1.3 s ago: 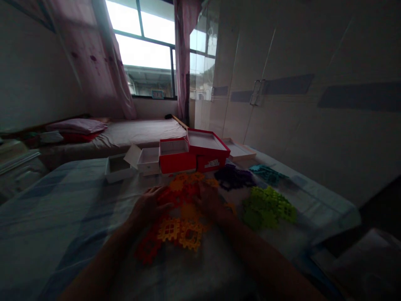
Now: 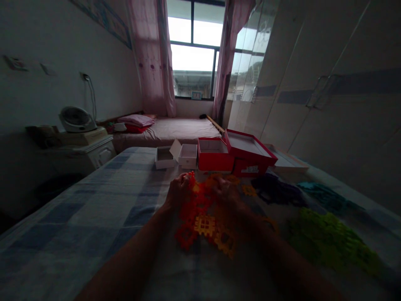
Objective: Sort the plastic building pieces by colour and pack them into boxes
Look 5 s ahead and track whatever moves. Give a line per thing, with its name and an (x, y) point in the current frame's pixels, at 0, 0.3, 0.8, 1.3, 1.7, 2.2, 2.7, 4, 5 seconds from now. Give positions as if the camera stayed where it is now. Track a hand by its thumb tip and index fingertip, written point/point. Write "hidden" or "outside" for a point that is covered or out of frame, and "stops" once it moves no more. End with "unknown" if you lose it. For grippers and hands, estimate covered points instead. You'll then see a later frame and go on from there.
small yellow building piece: hidden (215, 180) (215, 180) (215, 180) (223, 182) (225, 182) hidden hidden hidden
handful of red building pieces: (191, 181) (195, 184) (201, 189) (200, 188) (200, 188) (200, 188) (200, 188) (186, 180) (182, 175)
left hand: (188, 175)/(192, 177) (199, 183)/(196, 178) (200, 184)/(199, 181) (196, 180)/(199, 182) (195, 179)/(198, 182) (194, 179)/(197, 183) (184, 173)/(187, 177) (177, 174)/(183, 178) (178, 170)/(185, 177)
right hand: (213, 186)/(212, 180) (214, 185)/(212, 188) (229, 188)/(228, 192) unknown

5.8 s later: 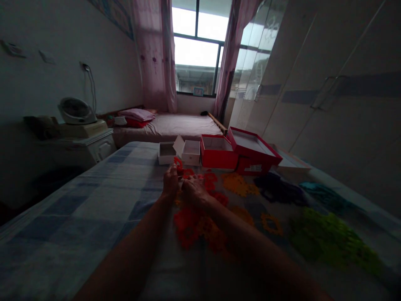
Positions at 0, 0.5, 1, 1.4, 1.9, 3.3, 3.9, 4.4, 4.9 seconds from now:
yellow four-pane window piece: (206, 226) (206, 226) (204, 228) (230, 191) (238, 185) (238, 185) (238, 185) (238, 185) hidden
yellow arch window piece: (231, 246) (231, 246) (231, 246) (231, 246) (231, 246) (228, 239) (232, 232) (249, 209) (248, 207)
orange frame piece: (271, 224) (271, 224) (271, 224) (271, 224) (271, 224) (271, 224) (271, 224) (264, 216) hidden
yellow toothed building piece: (179, 200) (225, 176) (232, 183) hidden hidden hidden hidden hidden hidden
handful of red building pieces: (179, 166) (187, 166) (200, 180) (195, 175) stops
left hand: (174, 163)/(181, 170) (184, 167)/(187, 168) (196, 174)/(196, 174) (209, 186)/(210, 183) (223, 208)/(227, 200) (210, 194)/(205, 198) (220, 203)/(222, 198) (218, 199)/(212, 201) (209, 181)/(207, 184)
right hand: (183, 190)/(182, 189) (223, 169)/(223, 166) (206, 247)/(207, 220) (233, 193)/(232, 197) (239, 232)/(232, 208) (241, 249)/(230, 224) (232, 245)/(226, 213) (268, 232)/(259, 216) (263, 210)/(256, 197)

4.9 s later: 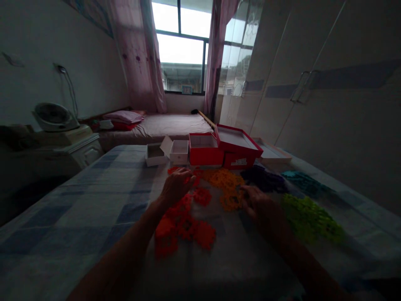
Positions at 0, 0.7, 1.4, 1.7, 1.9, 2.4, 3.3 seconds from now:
handful of red building pieces: (175, 171) (183, 180) (172, 189) (172, 189) (172, 189) (172, 189) hidden
left hand: (195, 177)/(194, 180) (184, 181)/(187, 182) (174, 225)/(173, 197) (166, 279)/(176, 213) (167, 276)/(176, 213) (189, 271)/(190, 214) (187, 182)/(185, 176)

